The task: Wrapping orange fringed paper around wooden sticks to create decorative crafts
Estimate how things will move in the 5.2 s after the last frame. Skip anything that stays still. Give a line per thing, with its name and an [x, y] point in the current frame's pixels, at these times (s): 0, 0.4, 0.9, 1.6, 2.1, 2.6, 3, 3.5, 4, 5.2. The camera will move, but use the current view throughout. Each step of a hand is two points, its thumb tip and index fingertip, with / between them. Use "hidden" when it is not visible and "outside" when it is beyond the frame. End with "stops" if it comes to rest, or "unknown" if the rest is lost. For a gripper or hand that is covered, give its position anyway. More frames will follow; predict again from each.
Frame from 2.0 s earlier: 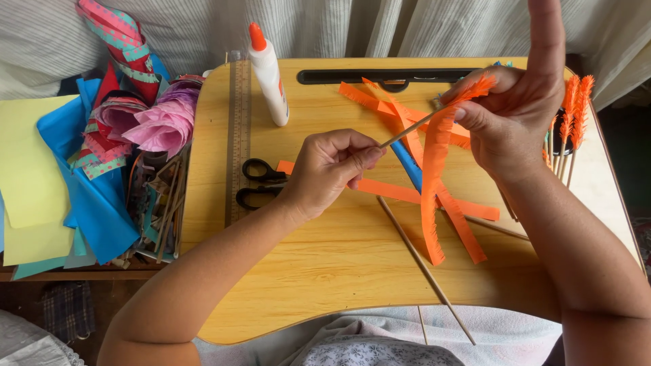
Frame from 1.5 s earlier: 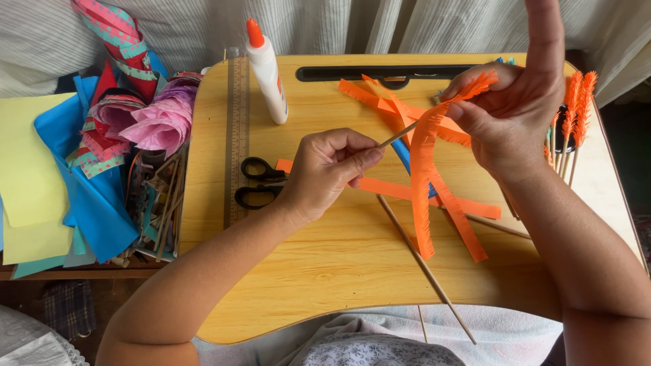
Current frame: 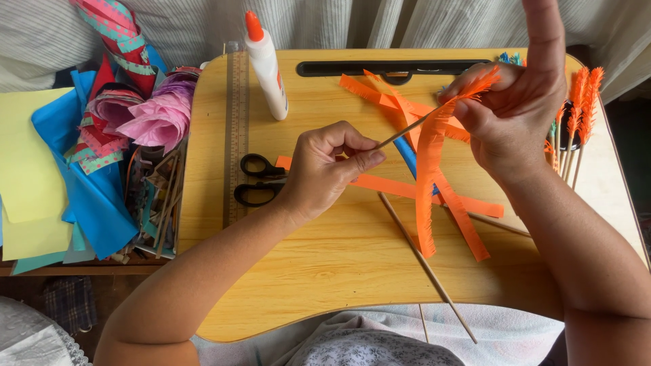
thin wooden skewer: [413, 126] [415, 123] [408, 123] [382, 135] [395, 130] [390, 143] [391, 139] [393, 137] [396, 137] [402, 143]
orange fringed paper strip: [428, 158] [434, 153] [424, 155] [401, 154] [386, 145] [376, 142] [371, 139] [377, 141] [380, 144] [384, 147]
left hand: [382, 157]/[375, 153] [384, 157]/[376, 157] [381, 154]/[373, 153] [412, 131]/[402, 121] [398, 117]/[394, 129] [396, 129]/[398, 130] [388, 121]/[392, 128] [390, 121]/[385, 135] [396, 129]/[395, 127] [404, 130]/[399, 131]
right hand: [454, 105]/outside [462, 108]/outside [450, 105]/[544, 3] [409, 119]/[489, 24] [407, 124]/[428, 105] [415, 130]/[433, 114] [415, 125]/[434, 83] [420, 122]/[443, 55] [419, 125]/[437, 102] [430, 129]/[438, 117]

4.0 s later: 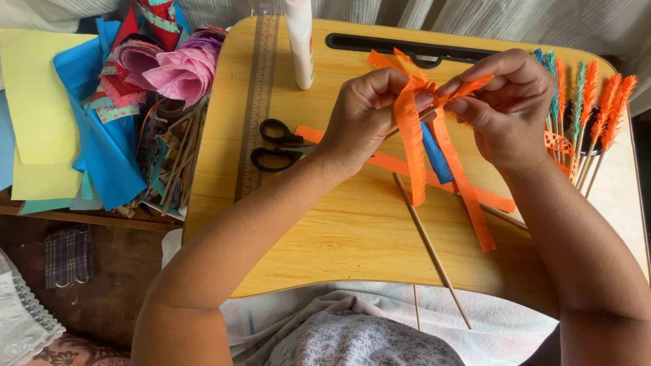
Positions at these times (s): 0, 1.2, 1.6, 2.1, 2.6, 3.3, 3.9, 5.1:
thin wooden skewer: [424, 112] [431, 117] [429, 117] [426, 115] [427, 108] [445, 113] [462, 105] [463, 108]
orange fringed paper strip: [407, 117] [411, 119] [411, 119] [407, 120] [406, 121] [499, 151] [514, 133] [483, 128]
left hand: [428, 100]/[427, 99] [437, 100]/[430, 103] [439, 101]/[429, 107] [430, 93]/[428, 100] [426, 94]/[425, 93] [388, 143]/[376, 167] [400, 154]/[384, 167] [404, 148]/[397, 168]
right hand: [448, 103]/[470, 81] [460, 107]/[470, 96] [458, 108]/[466, 95] [442, 116]/[469, 89] [443, 103]/[477, 52] [517, 90]/[536, 34] [517, 84]/[532, 49] [530, 78]/[545, 6]

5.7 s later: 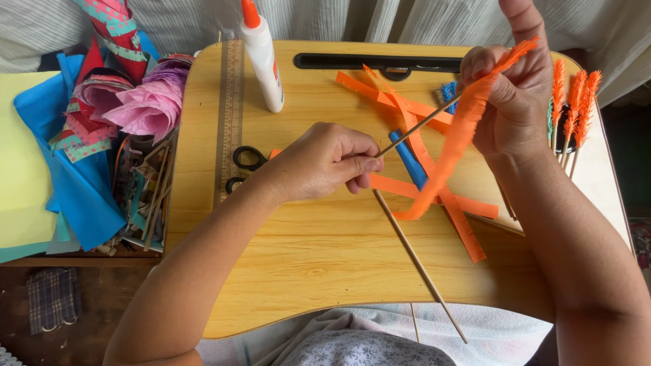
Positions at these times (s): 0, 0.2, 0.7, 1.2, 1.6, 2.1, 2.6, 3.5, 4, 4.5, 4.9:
thin wooden skewer: [427, 120] [427, 112] [417, 113] [424, 108] [421, 107] [424, 105] [425, 102] [433, 98] [437, 99] [435, 93] [439, 87]
orange fringed paper strip: [455, 144] [444, 138] [426, 125] [445, 130] [428, 127] [435, 127] [436, 125] [460, 124] [458, 124] [440, 112] [457, 113]
left hand: [380, 164]/[369, 179] [377, 157]/[362, 172] [373, 153]/[357, 167] [375, 154]/[360, 164] [373, 148]/[355, 157] [378, 152]/[362, 160] [379, 150]/[365, 154] [386, 157]/[359, 158] [389, 160]/[364, 162] [388, 147]/[371, 151] [380, 138]/[377, 146]
right hand: [490, 81]/outside [480, 75]/outside [473, 71]/outside [479, 76]/outside [470, 72]/outside [474, 70]/outside [475, 64]/outside [487, 65]/outside [488, 67]/outside [484, 51]/outside [493, 55]/outside

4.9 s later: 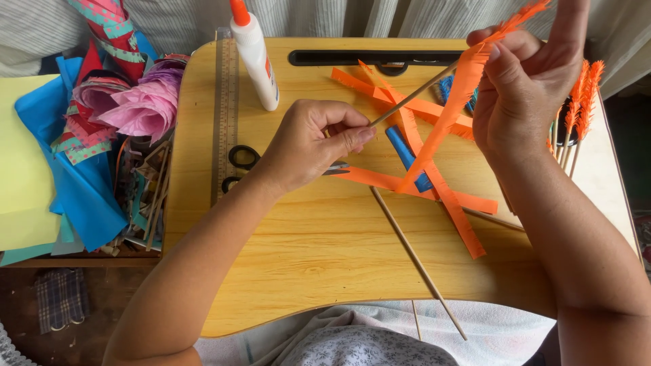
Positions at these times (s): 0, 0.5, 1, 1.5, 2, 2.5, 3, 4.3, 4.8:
thin wooden skewer: [433, 80] [435, 83] [440, 83] [437, 85] [413, 118] [402, 118] [427, 98] [440, 85] [441, 88]
orange fringed paper strip: [454, 107] [451, 110] [459, 107] [454, 108] [404, 128] [366, 60] [433, 44] [440, 46] [439, 49]
left hand: [374, 133]/[371, 142] [376, 133]/[369, 138] [377, 137]/[369, 143] [372, 133]/[361, 141] [389, 137]/[368, 83] [286, 47]/[290, 51] [372, 142]/[378, 165] [379, 137]/[369, 151] [384, 142]/[371, 151]
right hand: [487, 46]/outside [483, 48]/outside [488, 50]/outside [486, 52]/outside [441, 101]/outside [437, 89]/outside [477, 57]/outside [468, 57]/outside [473, 59]/outside

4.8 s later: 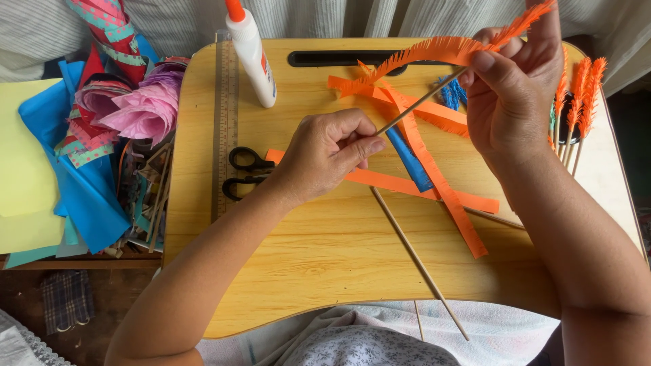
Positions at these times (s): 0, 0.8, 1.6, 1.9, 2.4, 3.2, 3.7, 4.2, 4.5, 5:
orange fringed paper strip: [437, 49] [439, 43] [451, 36] [453, 38] [457, 36] [452, 44] [452, 42] [456, 41] [457, 44] [455, 49]
left hand: [383, 143]/[370, 151] [390, 148]/[377, 152] [385, 146]/[380, 153] [388, 149]/[384, 157] [389, 149]/[381, 152] [388, 147]/[373, 151] [390, 148]/[381, 146] [383, 146]/[390, 143] [383, 145]/[387, 146] [384, 137]/[379, 141]
right hand: [471, 58]/outside [473, 49]/outside [488, 47]/outside [485, 51]/outside [476, 47]/outside [470, 57]/outside [469, 52]/outside [469, 53]/outside [468, 55]/outside [470, 58]/outside

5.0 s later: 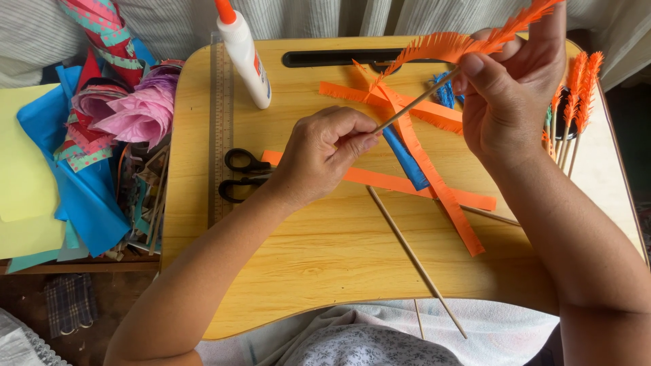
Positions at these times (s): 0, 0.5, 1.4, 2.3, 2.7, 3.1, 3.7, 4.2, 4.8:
orange fringed paper strip: [448, 46] [443, 44] [437, 57] [440, 41] [431, 50] [431, 52] [425, 52] [421, 53] [427, 52]
left hand: [377, 136]/[373, 140] [375, 133]/[371, 138] [377, 147]/[369, 151] [371, 142]/[381, 148] [374, 149]/[381, 152] [378, 153]/[378, 156] [380, 148]/[373, 154] [383, 157]/[382, 157] [377, 152]/[385, 159]
right hand: [463, 55]/outside [459, 53]/outside [454, 65]/outside [461, 51]/outside [457, 59]/outside [452, 63]/outside [450, 61]/outside [451, 56]/outside [459, 51]/outside

